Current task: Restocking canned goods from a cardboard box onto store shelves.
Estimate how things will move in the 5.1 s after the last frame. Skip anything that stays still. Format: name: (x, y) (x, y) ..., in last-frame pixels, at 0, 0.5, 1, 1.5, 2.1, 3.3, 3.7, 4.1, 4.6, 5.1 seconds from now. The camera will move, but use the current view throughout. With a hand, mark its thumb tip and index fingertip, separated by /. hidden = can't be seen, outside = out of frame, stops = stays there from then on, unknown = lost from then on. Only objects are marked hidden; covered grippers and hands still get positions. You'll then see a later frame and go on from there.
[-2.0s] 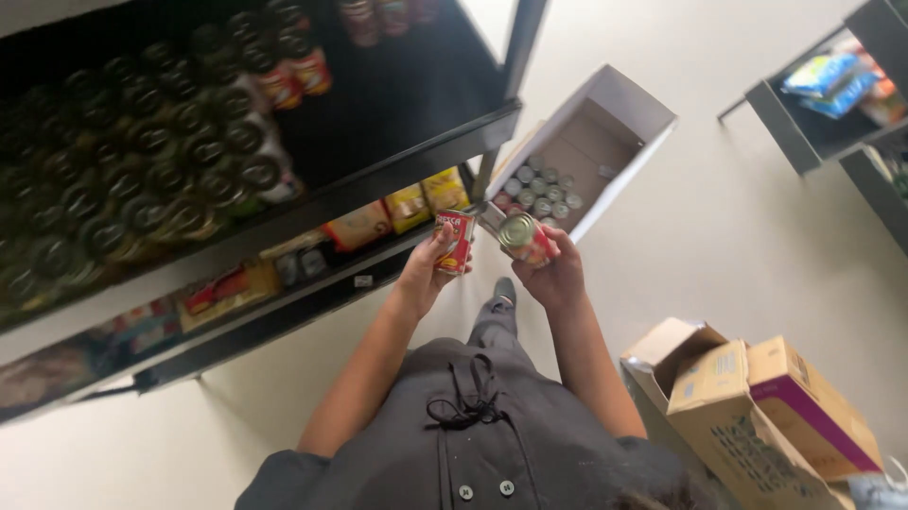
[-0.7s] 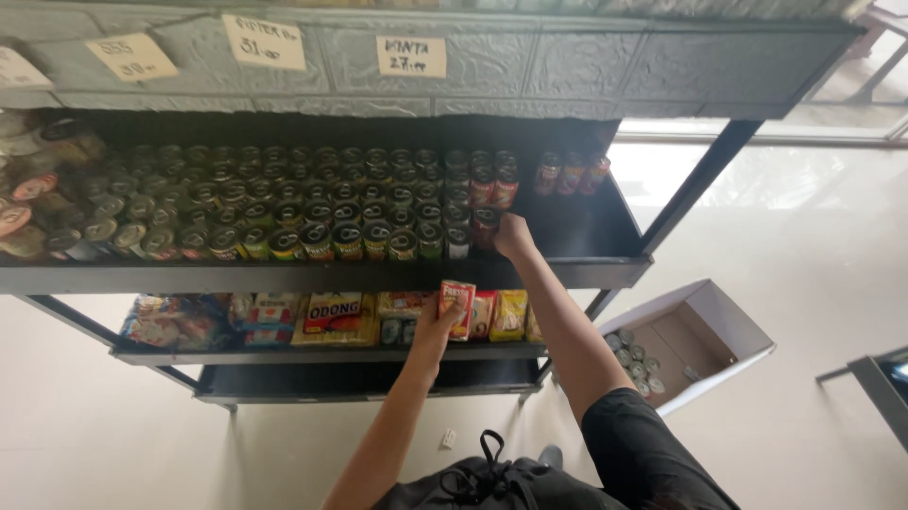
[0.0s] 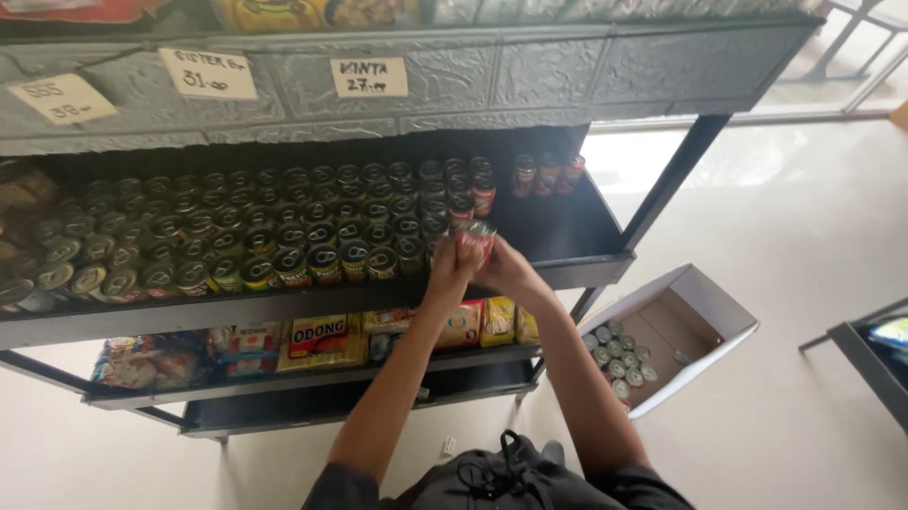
red-labelled can: (477, 244) (487, 220) (487, 204) stops
red-labelled can: hidden hidden hidden hidden (620, 378) (620, 378) (620, 378) (635, 386) (641, 382) (642, 383)
red-labelled can: hidden hidden hidden hidden (666, 344) (648, 344) (649, 339) (648, 346) (653, 346) (654, 350)
left hand: (475, 249)/(464, 230) (460, 252)/(457, 240) (458, 250)/(456, 239) (504, 304)/(514, 286) (582, 387)/(597, 379) (616, 353)/(619, 342) (621, 361)/(616, 335) (621, 367)/(618, 339) (612, 357)/(618, 341) (633, 343)/(633, 325)
right hand: (470, 270)/(469, 239) (484, 235)/(499, 215) (476, 221)/(489, 219) (537, 303)/(530, 290) (645, 413)/(639, 407) (636, 358)/(646, 348) (638, 355)/(650, 344) (641, 364)/(649, 354) (650, 369)/(654, 354) (653, 374)/(654, 358)

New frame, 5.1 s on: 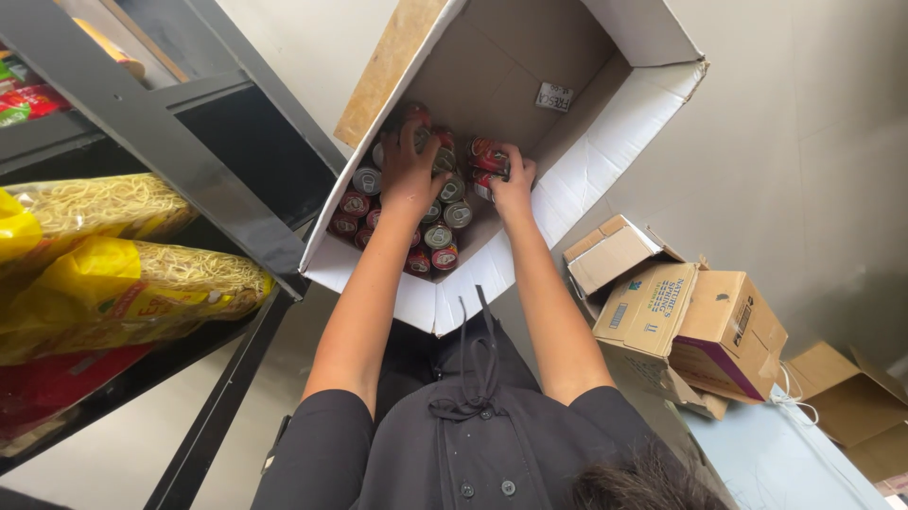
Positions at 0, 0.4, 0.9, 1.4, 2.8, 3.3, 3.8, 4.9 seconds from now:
red-labelled can: (487, 183) (488, 180) (487, 185) (474, 326) outside outside stops
red-labelled can: (490, 156) (492, 153) (505, 160) (494, 371) outside outside outside outside
red-labelled can: (441, 149) (442, 152) (437, 160) (385, 301) (174, 494) (172, 487) (172, 480) (142, 459)
red-labelled can: (413, 122) (418, 126) (418, 137) (379, 331) outside outside outside hidden
left hand: (444, 177)/(437, 141) (458, 170)/(441, 131) (449, 189)/(429, 148) (330, 371)/(360, 336) outside outside outside outside
right hand: (495, 184)/(498, 147) (489, 180)/(498, 148) (491, 185)/(498, 157) (496, 353)/(514, 328) outside outside outside outside

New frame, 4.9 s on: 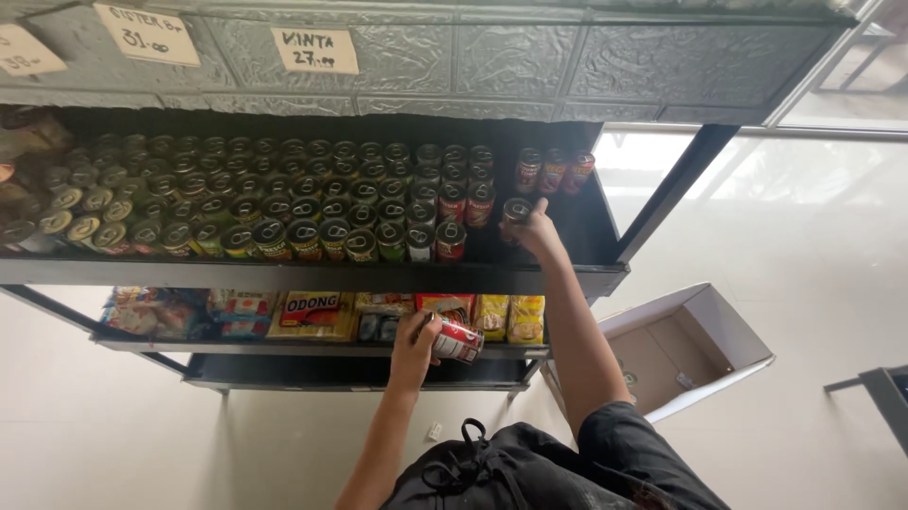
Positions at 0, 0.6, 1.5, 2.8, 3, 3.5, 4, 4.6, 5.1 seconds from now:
red-labelled can: (450, 241) (450, 241) (450, 241) (450, 241) (450, 241) (450, 241) (454, 240) (458, 238) (511, 234)
red-labelled can: (514, 218) (508, 190) (513, 167) stops
red-labelled can: (455, 340) (453, 345) (485, 254) (511, 203) (506, 195) (506, 183) stops
red-labelled can: hidden hidden (458, 277) (461, 309) (465, 310) (482, 283) (501, 213) (503, 205) (510, 201)
left hand: (434, 321)/(434, 315) (432, 325)/(427, 316) (437, 261)/(452, 268) (458, 307)/(449, 288) (466, 307)/(444, 281) (483, 284)/(459, 263) (480, 239)/(471, 201) (452, 250)/(453, 227) (496, 232)/(495, 209)
right hand: (503, 221)/(532, 205) (498, 194)/(523, 178) (484, 283)/(484, 250) (504, 208)/(529, 186) (511, 203)/(526, 186) (510, 224)/(491, 197) (495, 241)/(500, 200) (497, 217)/(519, 191) (509, 251)/(511, 215)

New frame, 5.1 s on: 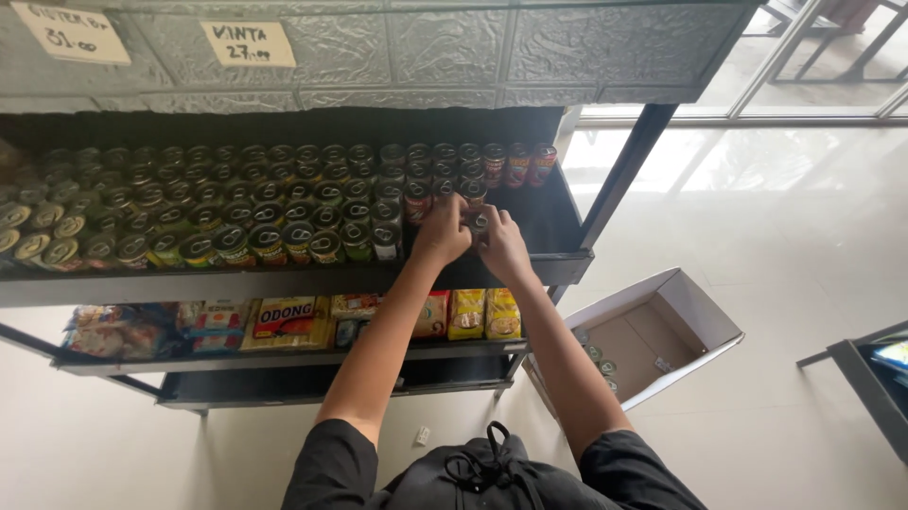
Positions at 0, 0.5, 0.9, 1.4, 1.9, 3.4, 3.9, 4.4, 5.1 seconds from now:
left hand: (465, 226)/(463, 203) (432, 215)/(433, 207) (413, 220)/(417, 204) (452, 190)/(452, 177) (455, 197)/(455, 188) (426, 240)/(428, 225) stops
right hand: (479, 244)/(479, 207) (481, 239)/(484, 207) (477, 239)/(489, 206) (474, 227)/(497, 210) (471, 221)/(499, 204) (438, 217)/(431, 191) (471, 216)/(473, 175) (445, 210)/(452, 204) (483, 210)/(484, 201)

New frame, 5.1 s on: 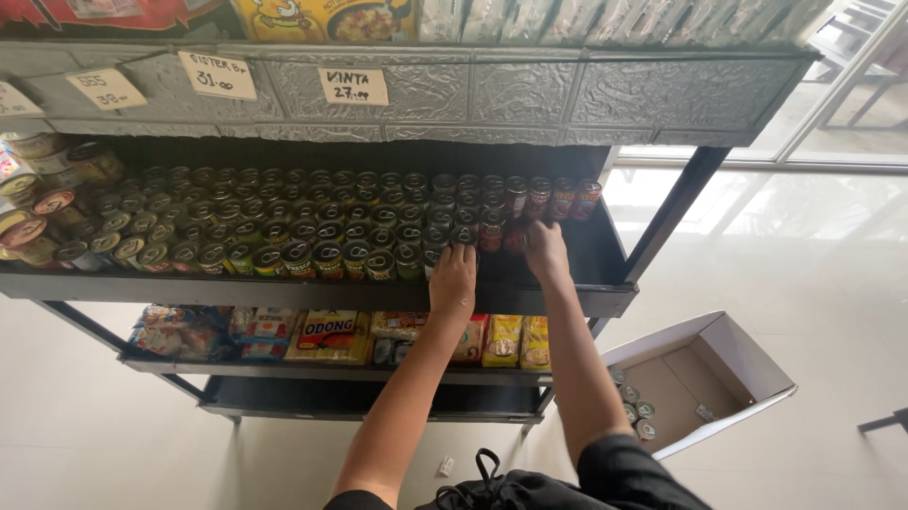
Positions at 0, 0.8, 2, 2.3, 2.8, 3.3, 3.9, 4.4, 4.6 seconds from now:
red-labelled can: (516, 237) (492, 243) hidden hidden hidden hidden hidden (488, 240) (488, 240)
red-labelled can: hidden hidden (610, 455) (610, 455) (619, 456) (647, 451) (657, 433) (556, 370) (516, 306)
left hand: (471, 262)/(470, 250) (467, 268)/(466, 255) (615, 445)/(624, 438) (636, 417)/(640, 410) (620, 427)/(627, 409) (624, 439)/(622, 430) (680, 407)/(668, 373) (567, 375)/(552, 340) (514, 324)/(495, 293)
right hand: (526, 240)/(527, 232) (500, 271)/(486, 255) (676, 479)/(667, 470) (720, 441)/(714, 427) (657, 426)/(644, 411) (662, 423)/(659, 408) (708, 405)/(698, 397) (567, 365)/(585, 325) (525, 306)/(535, 264)

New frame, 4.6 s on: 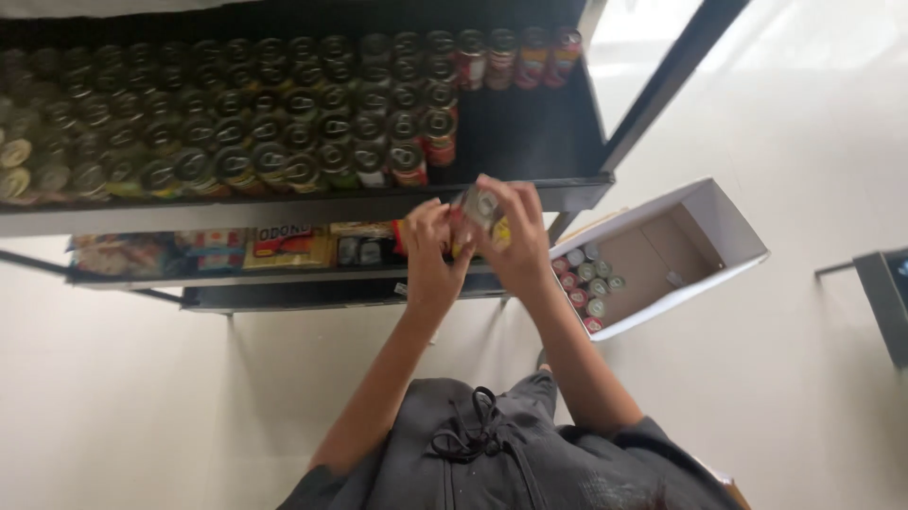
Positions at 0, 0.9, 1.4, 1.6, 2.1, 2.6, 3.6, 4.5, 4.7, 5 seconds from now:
red-labelled can: (475, 214) (442, 161) stops
red and green Young's Town can: hidden hidden hidden hidden (617, 271) (617, 271) (616, 271) (685, 247) (696, 230) (658, 227)
left hand: (470, 241)/(444, 210) (456, 228)/(444, 211) (524, 308)/(523, 287) (541, 333)/(543, 315) (579, 304)/(585, 299) (572, 310)/(573, 306) (598, 297)/(596, 275) (671, 245)/(662, 240) (687, 237)/(676, 227) (627, 236)/(625, 232)
right hand: (479, 225)/(487, 178) (439, 182)/(465, 170) (557, 330)/(550, 314) (593, 360)/(593, 346) (651, 333)/(648, 322) (658, 286)/(654, 278) (614, 286)/(620, 264) (706, 244)/(693, 241) (728, 221)/(702, 214) (704, 199)/(657, 185)

